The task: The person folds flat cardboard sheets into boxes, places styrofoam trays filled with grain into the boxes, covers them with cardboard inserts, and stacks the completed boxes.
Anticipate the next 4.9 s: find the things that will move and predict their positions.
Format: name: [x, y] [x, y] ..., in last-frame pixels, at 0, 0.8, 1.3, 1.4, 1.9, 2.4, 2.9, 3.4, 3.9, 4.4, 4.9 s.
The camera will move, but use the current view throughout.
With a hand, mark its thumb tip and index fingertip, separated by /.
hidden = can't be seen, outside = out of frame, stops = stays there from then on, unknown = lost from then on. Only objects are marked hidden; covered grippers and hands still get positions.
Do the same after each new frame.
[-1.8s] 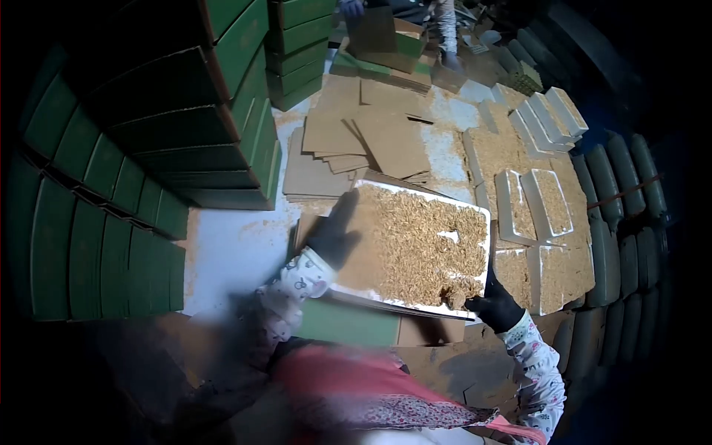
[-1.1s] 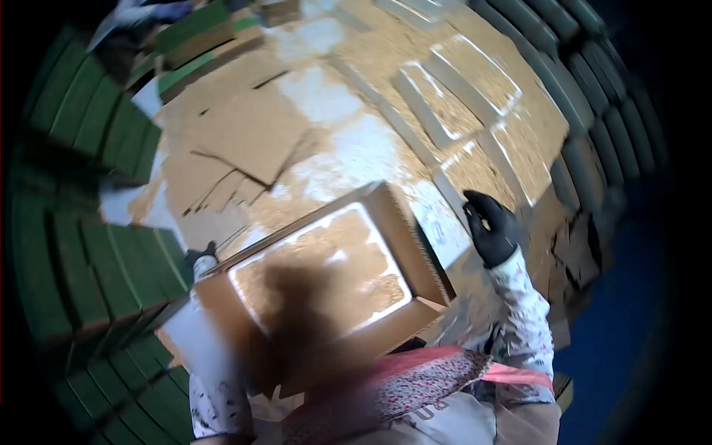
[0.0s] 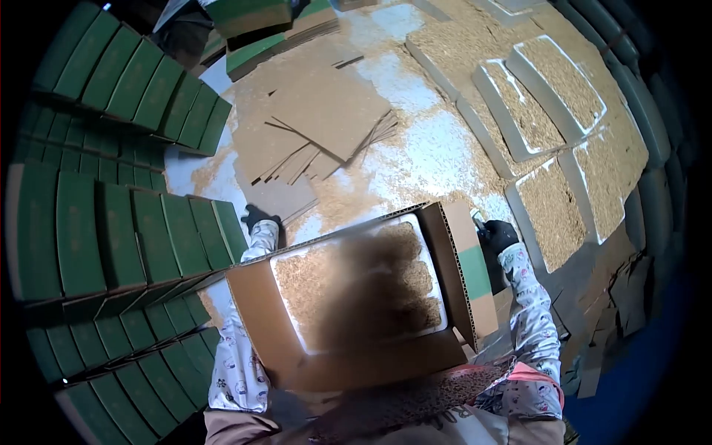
green and brown cardboard box: [354, 298] [354, 298] [354, 298] [354, 298] [347, 299] [206, 299] hidden hidden hidden hidden hidden
brown cardboard insert sheet: hidden [279, 163] [354, 293] [345, 307] [347, 319] [347, 319] hidden hidden hidden hidden hidden
small printed card: [478, 220] [477, 221] [499, 288] [351, 322] [355, 306] [355, 306] hidden hidden hidden hidden hidden
green and brown cardboard box: [473, 270] [473, 270] [473, 270] [473, 270] [473, 270] [473, 270] [473, 270] [473, 270] [352, 311] [350, 420] [357, 386]
left hand: [281, 225]/[260, 225] [239, 200]/[234, 199] [313, 361]/[309, 354] [315, 369]/[315, 356] [340, 353]/[341, 311] [156, 362]/[143, 335] unknown
right hand: [479, 233]/[483, 230] [481, 227]/[478, 219] [498, 271]/[508, 271] [383, 336]/[377, 332] [401, 323]/[371, 284] [337, 293]/[316, 263] unknown

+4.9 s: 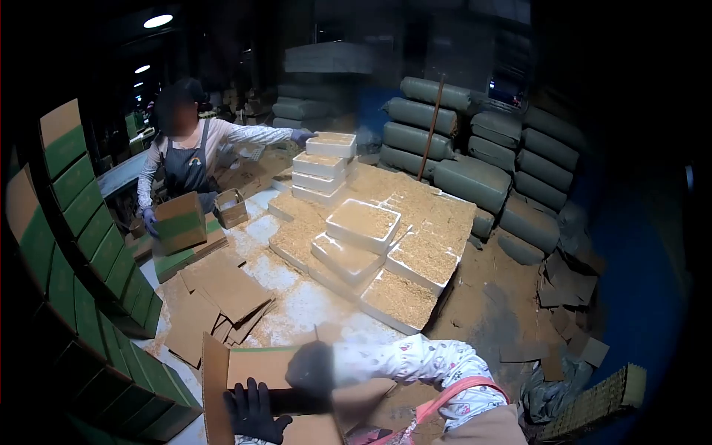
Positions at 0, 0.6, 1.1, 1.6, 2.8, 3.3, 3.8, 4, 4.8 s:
green and brown cardboard box: [284, 395] [263, 401] [280, 377] [281, 365] [289, 367] stops
white foam tray of grain: [363, 225] [363, 225] [363, 225] [366, 225] [284, 357] [293, 373] stops
left hand: [279, 420]/[255, 388] [256, 416]/[232, 388] [243, 424]/[240, 409] [232, 390]/[232, 378] [230, 376]/[222, 358] [215, 349]/[210, 342] [235, 323]/[225, 325] [233, 327]/[223, 328] [212, 353]/[204, 353]
right hand: [304, 379]/[302, 370] [302, 362]/[295, 342] [316, 408]/[310, 403] [384, 237]/[386, 241] [333, 362]/[322, 324] [332, 359]/[309, 341] [370, 317]/[370, 307] [365, 345]/[366, 330] [362, 348]/[369, 337]

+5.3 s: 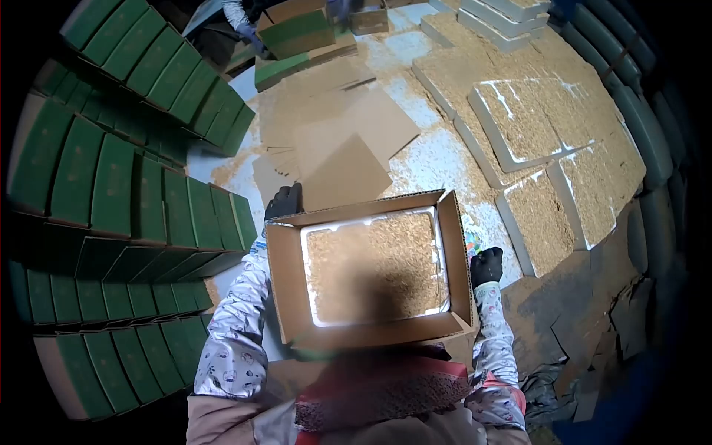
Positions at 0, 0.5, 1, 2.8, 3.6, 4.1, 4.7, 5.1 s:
green and brown cardboard box: [370, 273] [370, 273] [370, 273] [333, 264] hidden hidden hidden hidden
brown cardboard insert sheet: [339, 180] [351, 173] [357, 176] [314, 264] hidden hidden hidden hidden
small printed card: hidden [484, 236] [480, 231] [361, 258] hidden hidden hidden hidden
green and brown cardboard box: [463, 273] [463, 273] [463, 273] [463, 273] [463, 273] [463, 273] [345, 315] [330, 360]
left hand: [300, 204]/[296, 178] [302, 212]/[295, 194] [300, 211]/[295, 200] [268, 296]/[266, 269] unknown
right hand: [477, 258]/[481, 257] [497, 222]/[501, 223] [471, 240]/[483, 236] [408, 259]/[408, 237] unknown

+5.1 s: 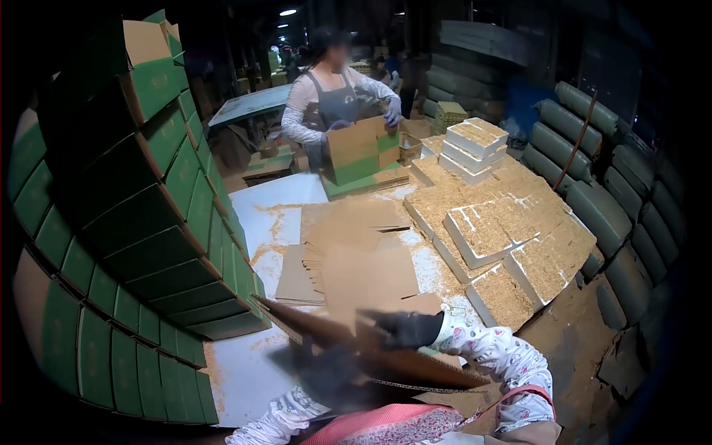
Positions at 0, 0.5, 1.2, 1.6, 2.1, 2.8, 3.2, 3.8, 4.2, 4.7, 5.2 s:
green and brown cardboard box: [373, 350] [346, 338] [331, 327] [392, 325] [385, 330] [393, 336] stops
white foam tray of grain: [478, 234] [478, 234] [478, 234] [478, 234] [480, 238] [386, 272] [396, 327] [390, 335] [392, 341] [392, 341] hidden
brown cardboard insert sheet: hidden hidden hidden hidden hidden hidden hidden [370, 277] [367, 279] [384, 289] [391, 333]
small printed card: hidden hidden hidden hidden hidden hidden hidden hidden hidden [458, 313] [410, 321]
left hand: [371, 391]/[354, 373] [359, 353]/[354, 318] [308, 332]/[302, 306] [329, 331]/[336, 314] [327, 336]/[333, 325] [316, 296]/[324, 287] [339, 322]/[334, 294] [337, 276]/[332, 262] [341, 279]/[335, 268] [328, 290]/[325, 288] [365, 372]/[379, 361]
right hand: [380, 340]/[363, 308] [387, 322]/[383, 314] [361, 339]/[363, 326] [383, 364]/[371, 350] [481, 253]/[489, 258] [450, 283]/[446, 249] [441, 345]/[448, 306] [433, 321]/[434, 303] [461, 316]/[469, 313] [458, 311]/[465, 310] [430, 327]/[429, 327]

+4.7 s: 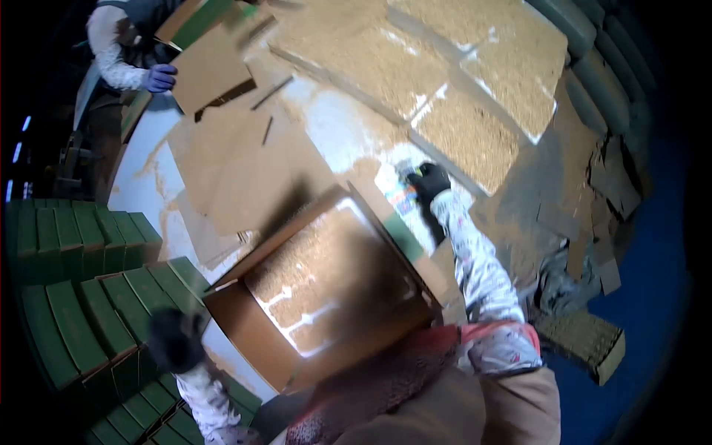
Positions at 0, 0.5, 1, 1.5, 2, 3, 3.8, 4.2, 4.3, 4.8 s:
green and brown cardboard box: [320, 289] [320, 289] [321, 287] [111, 300] hidden hidden hidden hidden hidden hidden
brown cardboard insert sheet: [261, 254] [316, 293] [324, 297] hidden hidden hidden hidden hidden hidden hidden
small printed card: [408, 174] [331, 265] [325, 274] hidden hidden hidden hidden hidden hidden hidden
stack of green boxes: [100, 334] [100, 334] [100, 334] [100, 334] [100, 334] [95, 339] [111, 311] [64, 323] stops
green and brown cardboard box: [398, 231] [398, 231] [398, 231] [398, 231] [398, 231] [398, 231] [398, 231] [311, 297] [327, 275] [346, 259]
left hand: [199, 312]/[195, 312] [312, 358]/[320, 338] [316, 333]/[273, 304] [125, 436]/[107, 413] unknown
right hand: [407, 178]/[416, 169] [359, 290]/[360, 281] [365, 264]/[373, 208] [190, 276]/[171, 248] unknown

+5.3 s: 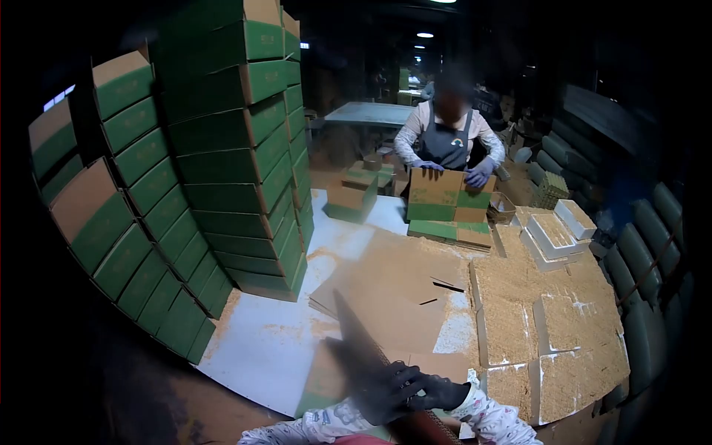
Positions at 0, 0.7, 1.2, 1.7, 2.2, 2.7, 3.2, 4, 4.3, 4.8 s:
green and brown cardboard box: [384, 373] [375, 371] [374, 375] [387, 373] [389, 363] [394, 364] [400, 375] stops
white foam tray of grain: [565, 384] [565, 384] [565, 384] [565, 384] [554, 387] [565, 380] [422, 323] [393, 372] stops
left hand: [404, 394]/[407, 378] [377, 383]/[381, 356] [362, 374]/[366, 341] [342, 390]/[351, 377] [336, 335]/[353, 331] [346, 338]/[361, 332] [368, 309]/[382, 307] [348, 348]/[356, 319] [350, 308]/[351, 298] [374, 305]/[379, 287]
right hand: [410, 403]/[398, 379] [403, 367]/[406, 361] [437, 353]/[451, 339] [394, 419]/[380, 400] [557, 412]/[552, 414] [553, 408]/[543, 404] [463, 365]/[474, 327] [408, 407]/[416, 405] [478, 368]/[480, 361] [468, 397]/[477, 394]

